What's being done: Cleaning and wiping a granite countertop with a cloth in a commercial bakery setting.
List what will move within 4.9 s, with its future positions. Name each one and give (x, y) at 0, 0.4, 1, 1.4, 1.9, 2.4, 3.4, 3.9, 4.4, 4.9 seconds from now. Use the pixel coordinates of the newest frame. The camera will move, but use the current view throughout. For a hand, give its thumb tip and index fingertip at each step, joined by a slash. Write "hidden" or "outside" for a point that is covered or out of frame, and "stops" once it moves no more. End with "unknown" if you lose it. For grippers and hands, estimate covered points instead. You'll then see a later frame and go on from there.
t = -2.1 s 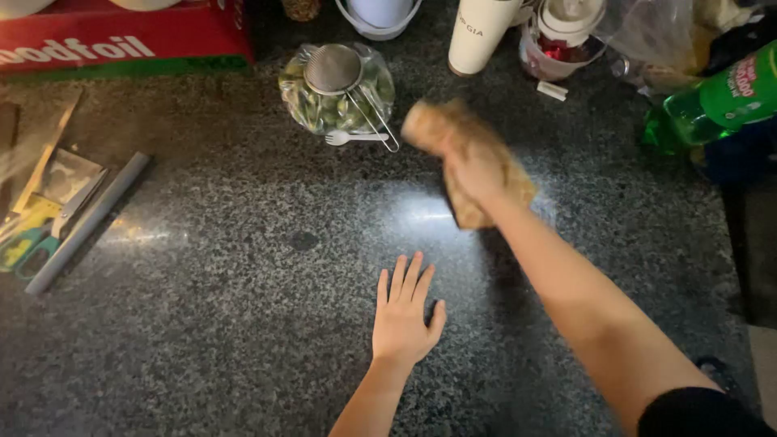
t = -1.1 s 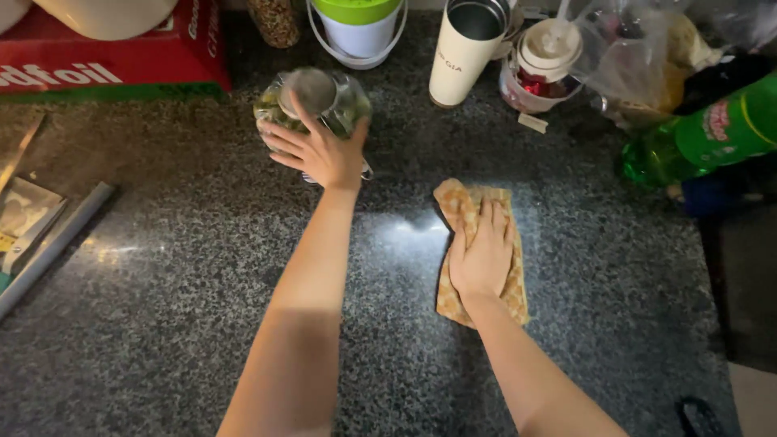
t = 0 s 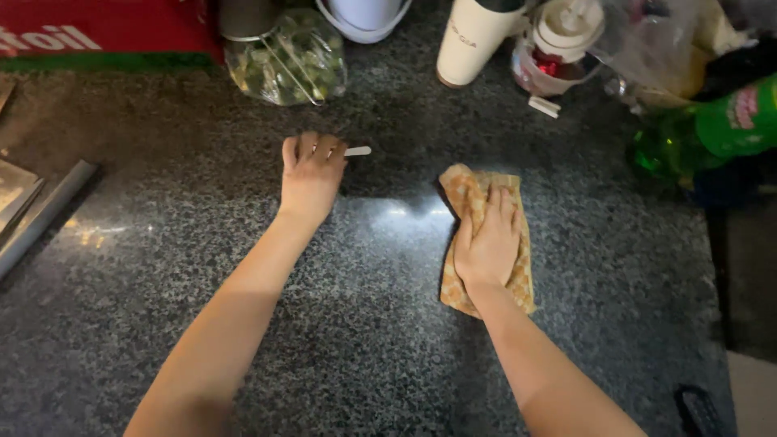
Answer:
orange patterned cloth: (487, 243) (487, 244) (494, 245) (490, 251) (462, 215) (380, 167) (280, 181) (241, 192) (481, 183) (304, 278)
white plastic fork: (347, 152) (366, 147) (523, 46) (540, 71) stops
left hand: (342, 165)/(341, 148) (376, 148)/(369, 150) (519, 71)/(522, 66) (502, 122)/(510, 74) (263, 304)/(243, 279) (267, 300)/(245, 274) (258, 300)/(229, 273) (254, 302)/(220, 270) (254, 312)/(235, 287) (255, 317)/(237, 292)
right hand: (467, 212)/(494, 186) (463, 217)/(489, 189) (466, 216)/(493, 189) (460, 216)/(488, 190) (441, 183)/(464, 157) (342, 151)/(361, 125) (239, 166)/(253, 139) (192, 192)/(207, 170) (487, 164)/(483, 157) (280, 251)/(290, 247)

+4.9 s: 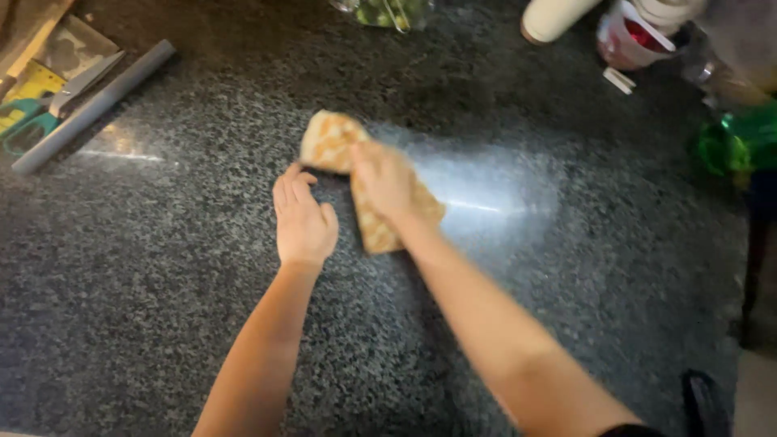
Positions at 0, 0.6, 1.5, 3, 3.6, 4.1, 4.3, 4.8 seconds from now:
orange patterned cloth: (370, 182) (640, 433) (462, 423) (490, 248) (529, 261) (355, 239) (375, 293) (558, 229)
left hand: (323, 206)/(312, 179) (331, 216)/(325, 194) (378, 338)/(378, 312) (366, 336)/(358, 289) (361, 332)/(350, 286) (366, 340)/(361, 301) (368, 340)/(363, 311) (367, 338)/(369, 315)
right hand: (358, 149)/(360, 152) (671, 423)/(658, 398) (439, 414)/(443, 369) (485, 220)/(491, 207) (535, 243)/(549, 240) (339, 237)/(343, 236) (371, 279)/(373, 258) (570, 204)/(604, 184)

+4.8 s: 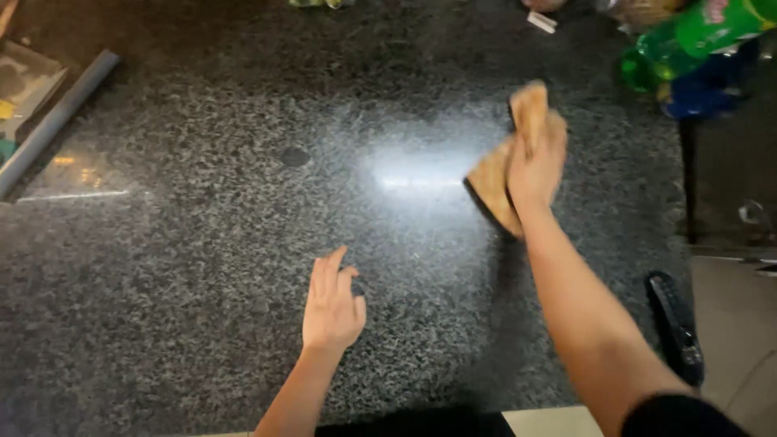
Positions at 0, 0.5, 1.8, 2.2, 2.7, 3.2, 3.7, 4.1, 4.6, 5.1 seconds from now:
orange patterned cloth: (512, 164) (316, 222) (575, 375) (514, 385) outside (493, 356) outside (466, 315) (210, 297) outside
left hand: (353, 296)/(351, 274) (351, 299)/(346, 275) (369, 309)/(363, 287) (348, 323)/(347, 304) outside outside outside (156, 390)/(129, 377) (147, 406)/(95, 402) outside
right hand: (519, 138)/(545, 114) (323, 218)/(296, 194) (591, 352)/(629, 337) (511, 365)/(544, 339) outside (502, 328)/(511, 308) outside (474, 299)/(494, 276) (205, 276)/(192, 267) outside

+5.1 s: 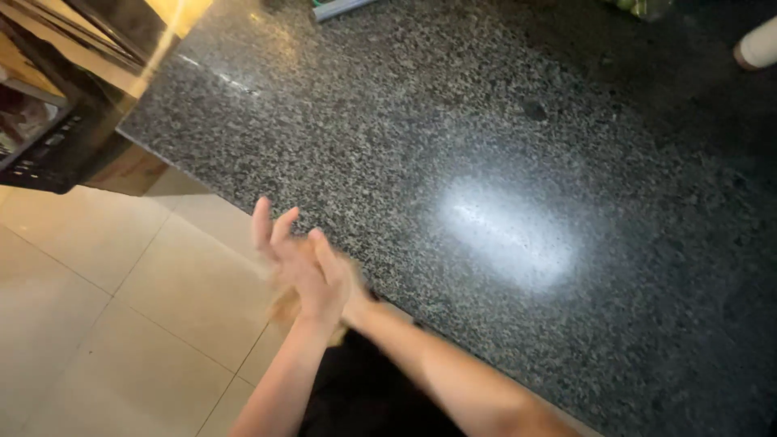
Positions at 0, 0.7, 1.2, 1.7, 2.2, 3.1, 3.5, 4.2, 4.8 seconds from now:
orange patterned cloth: (303, 289) (590, 223) (456, 100) (544, 76) (456, 65) (234, 202) (219, 180) (164, 250) (452, 118)
left hand: (313, 231)/(290, 210) (427, 192)/(427, 162) (429, 190)/(428, 161) (430, 187)/(426, 163) (428, 188)/(424, 164) (423, 201)/(417, 175) (416, 198)/(413, 174) (427, 193)/(420, 164) (418, 199)/(416, 175)
right hand: (314, 251)/(297, 232) (584, 205)/(644, 203) (463, 107)/(458, 81) (547, 61)/(560, 27) (458, 50)/(440, 29) (236, 196)/(202, 191) (230, 166)/(198, 148) (162, 245)/(127, 247) (471, 97)/(465, 63)

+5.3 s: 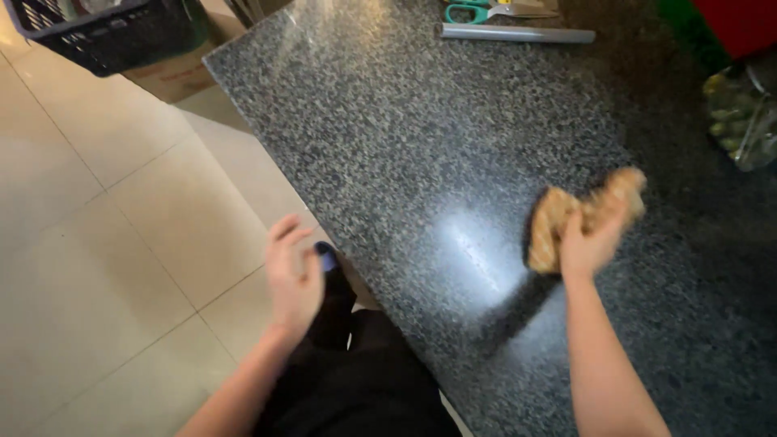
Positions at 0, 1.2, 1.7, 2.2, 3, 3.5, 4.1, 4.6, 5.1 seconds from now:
orange patterned cloth: (580, 221) (473, 287) (475, 266) (474, 265) (511, 277) (561, 256) (493, 285) (490, 289) (508, 281)
left hand: (313, 249)/(314, 232) (405, 259)/(414, 250) (414, 276)/(420, 259) (435, 285)/(426, 266) (492, 237)/(488, 238) (520, 208)/(518, 195) (438, 336)/(444, 328) (459, 295)/(473, 264) (451, 281)/(459, 264)
right hand: (572, 212)/(620, 195) (480, 261)/(457, 239) (475, 276)/(488, 247) (463, 343)/(496, 322) (567, 282)/(565, 266) (650, 261)/(646, 252) (520, 375)/(520, 356) (481, 265)/(538, 281) (476, 268)/(541, 267)

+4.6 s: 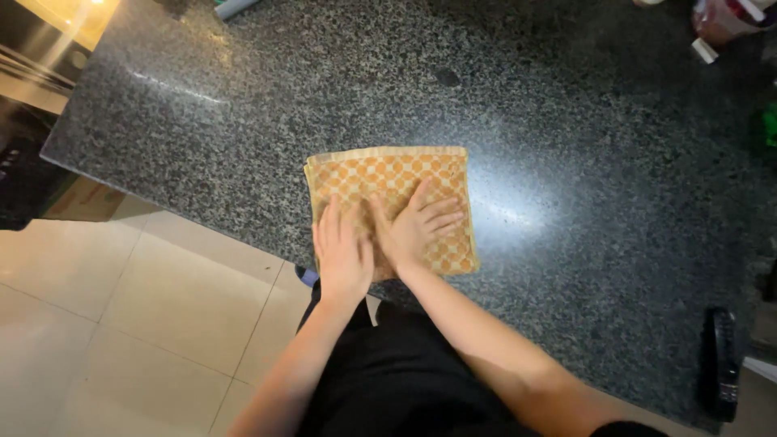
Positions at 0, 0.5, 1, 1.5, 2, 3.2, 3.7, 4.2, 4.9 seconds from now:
orange patterned cloth: (391, 212) (395, 196) (403, 196) (430, 227) (428, 227) (555, 146) (341, 228) (365, 117) (402, 107)
left hand: (363, 237)/(353, 206) (344, 232)/(340, 215) (377, 172)/(377, 134) (363, 234)/(365, 218) (396, 213)/(385, 216) (314, 251)/(317, 241) (256, 252)/(255, 235) (236, 289)/(234, 273) (200, 299)/(200, 286)
right hand: (375, 198)/(430, 175) (368, 205)/(419, 164) (401, 247)/(427, 231) (503, 219)/(499, 204) (471, 195)/(477, 188) (513, 145)/(524, 132) (355, 240)/(338, 235) (351, 117)/(348, 111) (391, 102)/(394, 77)

